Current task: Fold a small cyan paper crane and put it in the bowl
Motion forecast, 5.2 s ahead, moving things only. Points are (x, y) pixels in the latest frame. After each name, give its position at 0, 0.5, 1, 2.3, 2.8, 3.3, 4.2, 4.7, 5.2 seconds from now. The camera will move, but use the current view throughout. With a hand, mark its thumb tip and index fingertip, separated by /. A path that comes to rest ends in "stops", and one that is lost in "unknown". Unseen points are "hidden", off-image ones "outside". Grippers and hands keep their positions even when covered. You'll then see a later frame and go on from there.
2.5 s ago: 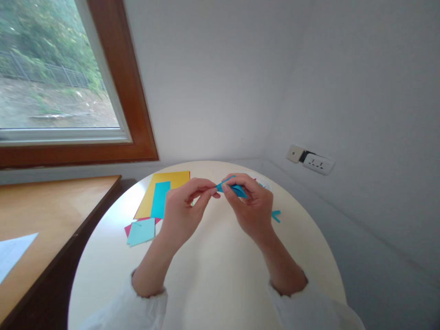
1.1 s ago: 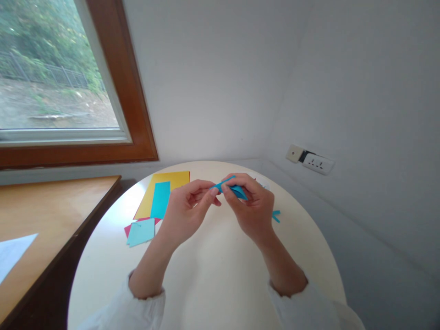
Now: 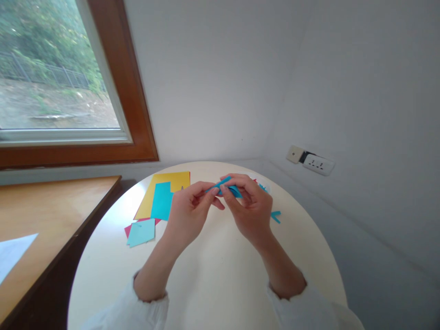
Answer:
folded cyan paper crane: (225, 187) (225, 186) (225, 187) (224, 188) (222, 188) (217, 184) (210, 188) (205, 187) (204, 187)
left hand: (219, 189)/(223, 192) (218, 189)/(223, 191) (218, 190)/(223, 193) (218, 192)/(221, 199) (217, 190)/(225, 194) (212, 188)/(211, 199) (214, 188)/(215, 185) (212, 187)/(213, 185) (209, 189)/(208, 185)
right hand: (223, 188)/(222, 187) (224, 188)/(222, 187) (223, 189)/(222, 187) (222, 187)/(221, 187) (223, 186)/(222, 187) (219, 188)/(219, 181) (220, 188)/(216, 185) (219, 191)/(214, 190) (220, 190)/(211, 188)

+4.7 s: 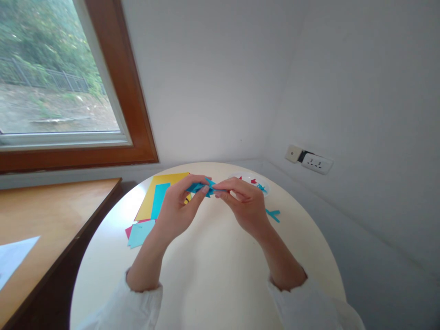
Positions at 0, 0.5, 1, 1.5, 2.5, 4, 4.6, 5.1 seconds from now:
folded cyan paper crane: (203, 187) (201, 187) (199, 186) (199, 188) (201, 194) stops
left hand: (209, 187)/(210, 185) (207, 189)/(205, 185) (207, 184)/(203, 183) (208, 185)/(204, 183) (206, 197)/(206, 197) (209, 191)/(204, 195) (210, 192)/(204, 197) (209, 191)/(203, 193)
right hand: (216, 191)/(211, 190) (217, 190)/(208, 187) (214, 191)/(209, 189) (213, 192)/(214, 193) (219, 198)/(219, 205) (214, 196)/(220, 200) stops

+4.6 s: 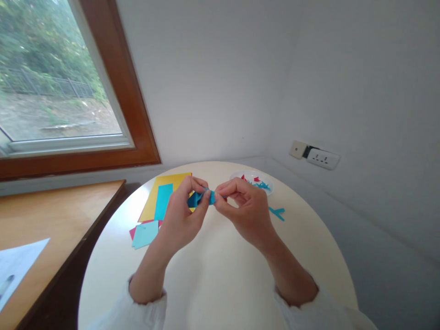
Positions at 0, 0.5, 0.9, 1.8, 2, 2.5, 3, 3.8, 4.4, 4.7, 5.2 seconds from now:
folded cyan paper crane: (201, 198) (200, 197) (197, 194) (197, 193) (197, 193) (196, 193) (199, 193) (200, 193) (204, 189) (210, 184) (216, 180)
left hand: (210, 192)/(203, 197) (209, 191)/(202, 193) (206, 188)/(197, 189) (204, 189)/(196, 188) (204, 189)/(196, 188) (204, 187)/(195, 187) (205, 188)/(196, 188) (206, 189)/(198, 188) (206, 188)/(202, 183) stops
right hand: (214, 198)/(222, 201) (214, 196)/(219, 199) (212, 190)/(220, 184) (211, 188)/(214, 195) (213, 188)/(213, 195) (213, 189)/(210, 190) (216, 187)/(214, 194) (213, 190)/(211, 193) (216, 187)/(215, 189) (224, 183)/(223, 191) (220, 184)/(217, 183)

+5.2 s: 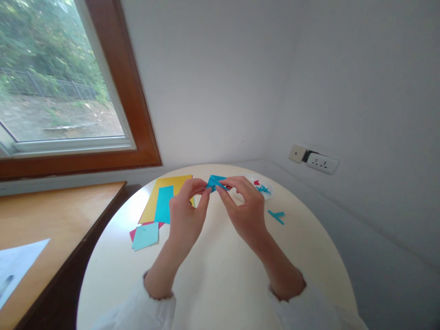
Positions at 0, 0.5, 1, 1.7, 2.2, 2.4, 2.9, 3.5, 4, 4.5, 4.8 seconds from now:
folded cyan paper crane: (217, 182) (219, 182) (221, 182) (216, 181) (213, 179) (211, 179) (206, 179) (211, 184) (209, 184) (211, 192) (209, 191)
left hand: (210, 188)/(206, 187) (216, 190)/(202, 179) (217, 190)/(206, 184) (211, 188)/(195, 177) (210, 186)/(197, 178) (208, 185)/(194, 178) (203, 184)/(190, 175) (212, 192)/(206, 179) (210, 192)/(207, 182) (217, 195)/(209, 186) (214, 194)/(207, 187)
right hand: (220, 186)/(218, 186) (222, 186)/(219, 189) (222, 187)/(217, 187) (221, 189)/(208, 183) (218, 191)/(205, 182) (214, 193)/(203, 179) (212, 195)/(204, 192) (218, 188)/(215, 187) stops

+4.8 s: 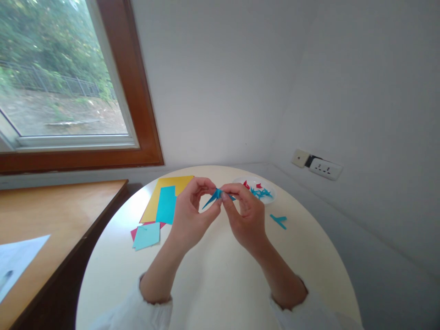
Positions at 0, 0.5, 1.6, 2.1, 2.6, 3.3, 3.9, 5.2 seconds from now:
left hand: (221, 198)/(215, 189) (222, 197)/(221, 197) (220, 198)/(218, 201) (220, 196)/(220, 193) (220, 196)/(223, 196) (219, 194)/(220, 193) (217, 193)/(216, 193) (223, 189)/(216, 193)
right hand: (224, 194)/(220, 193) (227, 191)/(226, 192) (230, 196)/(231, 199) (229, 193)/(228, 195) (227, 195)/(225, 197) (226, 195)/(225, 197) (226, 196)/(222, 199) (222, 193)/(224, 186)

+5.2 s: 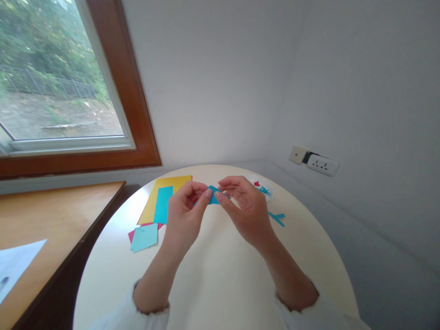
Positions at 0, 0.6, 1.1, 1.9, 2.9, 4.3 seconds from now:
left hand: (216, 189)/(209, 193) (215, 189)/(212, 193) (214, 190)/(213, 194) (218, 191)/(210, 207) (218, 192)/(213, 204) (213, 187)/(207, 211)
right hand: (216, 193)/(218, 185) (214, 193)/(217, 188) (214, 192)/(218, 187) (217, 191)/(217, 188) (218, 186)/(219, 179) (216, 188)/(227, 200)

